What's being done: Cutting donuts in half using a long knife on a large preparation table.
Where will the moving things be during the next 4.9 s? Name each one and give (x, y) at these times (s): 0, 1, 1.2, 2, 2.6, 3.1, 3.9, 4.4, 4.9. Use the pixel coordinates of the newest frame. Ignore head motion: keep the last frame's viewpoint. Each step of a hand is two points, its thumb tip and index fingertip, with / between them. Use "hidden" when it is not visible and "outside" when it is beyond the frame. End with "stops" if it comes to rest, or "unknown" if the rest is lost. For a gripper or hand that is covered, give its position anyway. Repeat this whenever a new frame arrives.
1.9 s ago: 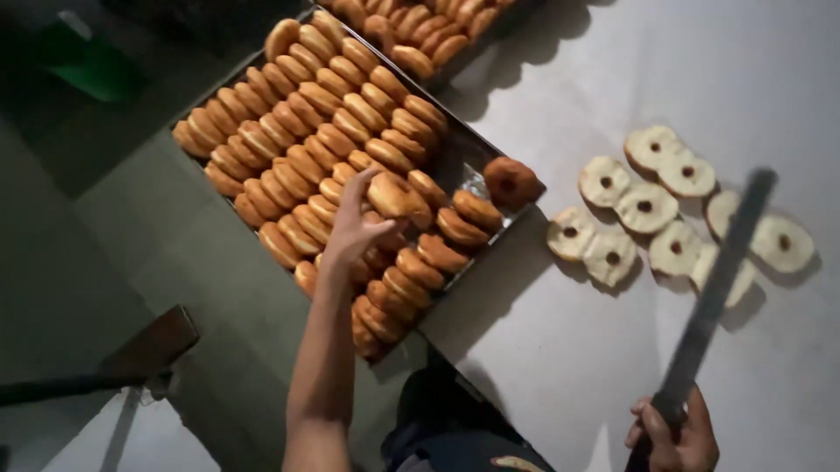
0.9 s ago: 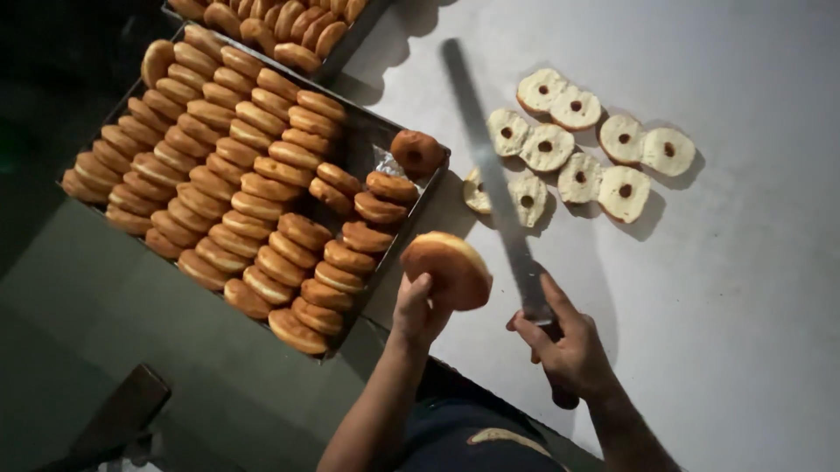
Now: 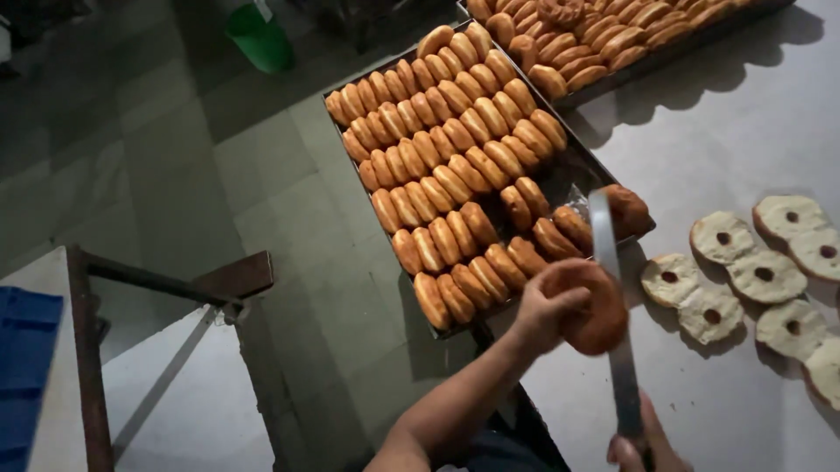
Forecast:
long knife with dark handle: (619, 344) (643, 444) (671, 466) outside outside outside (734, 398) (716, 360) (773, 324)
golden-brown donut: (584, 307) (642, 375) (674, 430) (701, 415) (672, 404) (729, 408) (743, 407) stops
golden-brown donut: (503, 159) (503, 159) (503, 159) (503, 159) (503, 159) (503, 159) (495, 164) (564, 207) (685, 426)
left hand: (581, 292)/(584, 262) (674, 355)/(679, 343) (718, 414)/(724, 407) (722, 448)/(736, 405) (666, 407)/(703, 397) (762, 459)/(791, 409) (506, 174)/(487, 134) (571, 221)/(555, 167) (694, 404)/(709, 364)
right hand: (636, 428)/(652, 386) outside outside outside outside outside (667, 450)/(689, 438) (655, 405)/(693, 392) (721, 429)/(786, 386)

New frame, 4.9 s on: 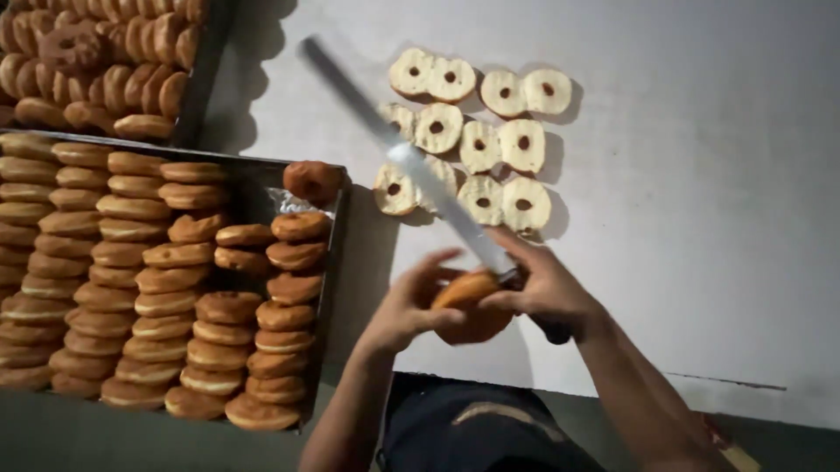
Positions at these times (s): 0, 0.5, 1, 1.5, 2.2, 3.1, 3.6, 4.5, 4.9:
long knife with dark handle: (436, 193) (505, 228) (491, 242) (504, 295) (463, 311) (553, 376) (505, 348) (523, 346) (508, 321)
golden-brown donut: (471, 307) (477, 289) (473, 282) (455, 264) (444, 284) (401, 268) (408, 271) (416, 262) (391, 262)
left hand: (453, 304)/(442, 250) (456, 288)/(478, 262) (461, 276)/(469, 253) (447, 256)/(442, 234) (437, 271)/(440, 256) (423, 276)/(395, 249) (384, 303)/(371, 284) (416, 274)/(405, 240) (241, 263)/(186, 255)
right hand: (480, 300)/(481, 225) (543, 291)/(537, 246) (524, 301)/(514, 251) (534, 347)/(528, 304) (496, 357)/(489, 320) (586, 425)/(576, 389) (531, 392)/(525, 357) (550, 394)/(548, 362) (522, 368)/(526, 338)

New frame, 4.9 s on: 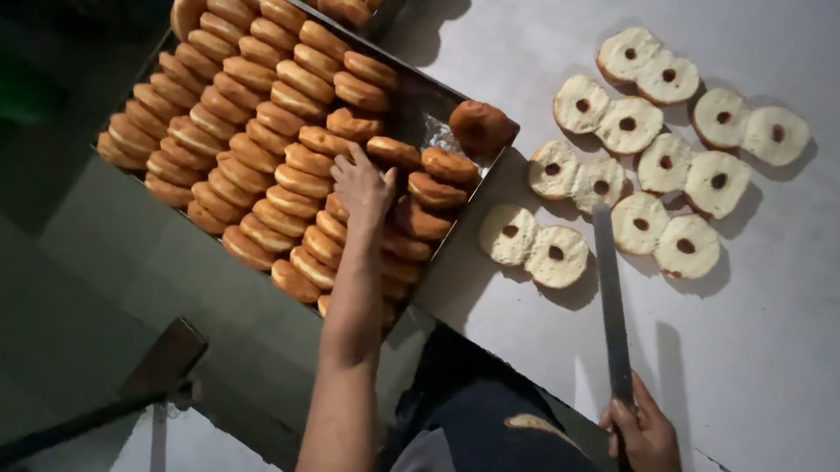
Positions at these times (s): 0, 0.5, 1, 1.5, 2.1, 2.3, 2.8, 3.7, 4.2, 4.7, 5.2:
long knife with dark handle: (616, 345) (592, 307) (591, 289) (610, 317) (555, 195) (535, 235) (658, 283) (622, 364) (613, 365) (609, 371) (624, 391)
golden donut: (303, 81) (303, 81) (303, 81) (307, 72) (394, 187) (499, 302) (587, 295) (565, 263) (572, 269) (583, 272) (629, 311)
small browned donut: (382, 180) (365, 170) stops
left hand: (391, 170)/(351, 141) (377, 143)/(372, 115) (326, 137)/(298, 97) (332, 81)/(281, 40) (371, 205)/(392, 120) (431, 325)/(489, 228) (585, 335)/(598, 279) (571, 256)/(568, 227) (578, 251)/(582, 233) (592, 259)/(595, 248) (639, 295)/(631, 287)
right hand: (613, 396)/(625, 370) (592, 367)/(603, 337) (586, 347)/(600, 319) (607, 352)/(626, 329) (531, 270)/(560, 228) (523, 283)/(540, 228) (651, 367)/(679, 320) (638, 417)/(647, 371) (625, 420)/(636, 376) (617, 434)/(633, 390) (625, 452)/(636, 410)

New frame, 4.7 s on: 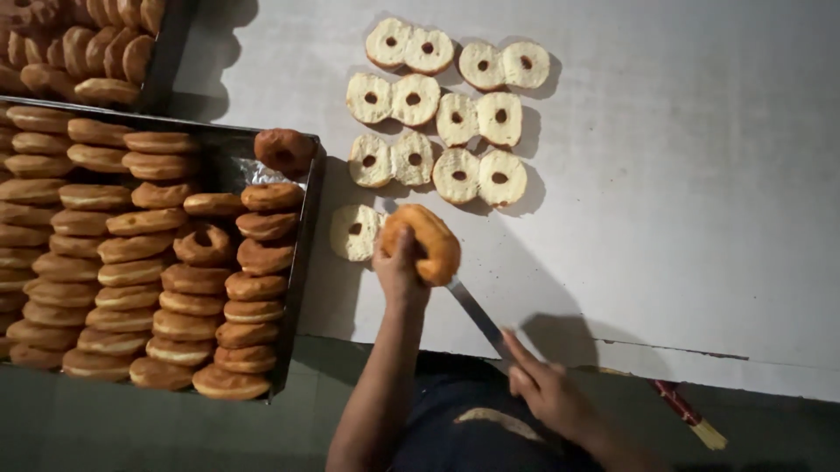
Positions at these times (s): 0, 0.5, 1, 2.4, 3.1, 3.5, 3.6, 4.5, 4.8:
long knife with dark handle: (480, 319) (513, 329) (592, 346) (517, 271) (497, 252) (520, 259) (536, 257) (531, 373) (505, 351)
golden donut: (420, 244) (488, 258) (492, 243) (475, 247) stops
darker brown donut: (272, 197) (272, 197) (272, 197) (272, 197) (258, 169) (479, 312) (505, 325) (471, 308) (478, 318)
left hand: (414, 229)/(418, 219) (485, 241)/(481, 237) (507, 270)/(492, 229) (267, 156)/(244, 131) (201, 158)/(235, 145) (464, 306)/(487, 279) (505, 331)/(517, 292) (476, 295)/(479, 283) (479, 306)/(479, 294)
right hand: (509, 371)/(504, 326) (534, 382)/(530, 340) (610, 420)/(612, 385) (520, 337)/(538, 304) (494, 314)/(514, 278) (545, 353)/(551, 302) (570, 361)/(573, 308) (573, 432)/(562, 389) (542, 411)/(534, 370)

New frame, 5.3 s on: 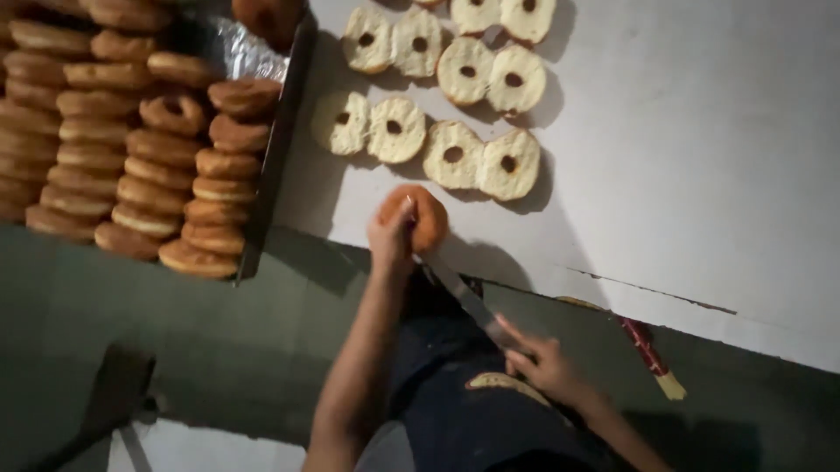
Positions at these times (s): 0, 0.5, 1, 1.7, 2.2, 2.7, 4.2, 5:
long knife with dark handle: (475, 308) (518, 333) (482, 297) (459, 224) (425, 174) (508, 109) (527, 267) (560, 352)
darker brown donut: (412, 219) (376, 211) (369, 213) (383, 206) stops
orange-brown donut: (167, 148) (167, 148) (167, 148) (176, 141) (278, 161) (470, 223) (509, 257) (495, 237)
left hand: (413, 203)/(412, 197) (390, 226)/(367, 200) (380, 227)/(363, 196) (198, 150)/(132, 122) (290, 203)/(216, 163) (455, 236)/(451, 185) (516, 251)/(513, 229) (504, 222)/(493, 211)
right hand: (512, 356)/(502, 316) (538, 359)/(529, 319) (513, 337)/(505, 301) (491, 281)/(488, 245) (437, 245)/(455, 191) (517, 244)/(542, 175) (563, 340)/(563, 297) (616, 420)/(605, 379)

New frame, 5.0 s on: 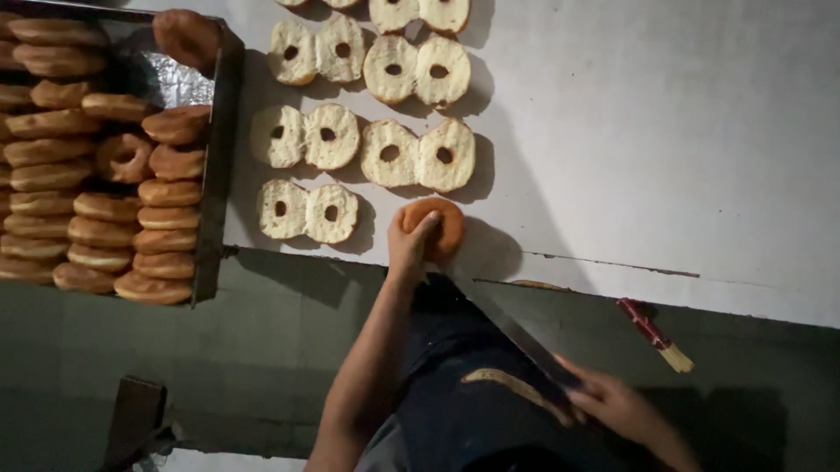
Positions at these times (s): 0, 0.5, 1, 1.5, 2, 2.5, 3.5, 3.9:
long knife with dark handle: (514, 334) (526, 305) (551, 322) (496, 266) (417, 186) (455, 101) (570, 240) (562, 208)
orange-brown donut: (171, 193) (171, 193) (171, 193) (171, 193) (193, 195) (435, 200) (486, 167) (513, 179)
left hand: (431, 214)/(424, 204) (419, 232)/(400, 215) (462, 268)/(454, 224) (194, 233)/(134, 222) (182, 237)/(112, 188) (417, 213)/(420, 169) (499, 156)/(489, 130) (517, 158)/(513, 147)
right hand: (571, 395)/(560, 356) (550, 352)/(545, 315) (574, 375)/(572, 343) unknown

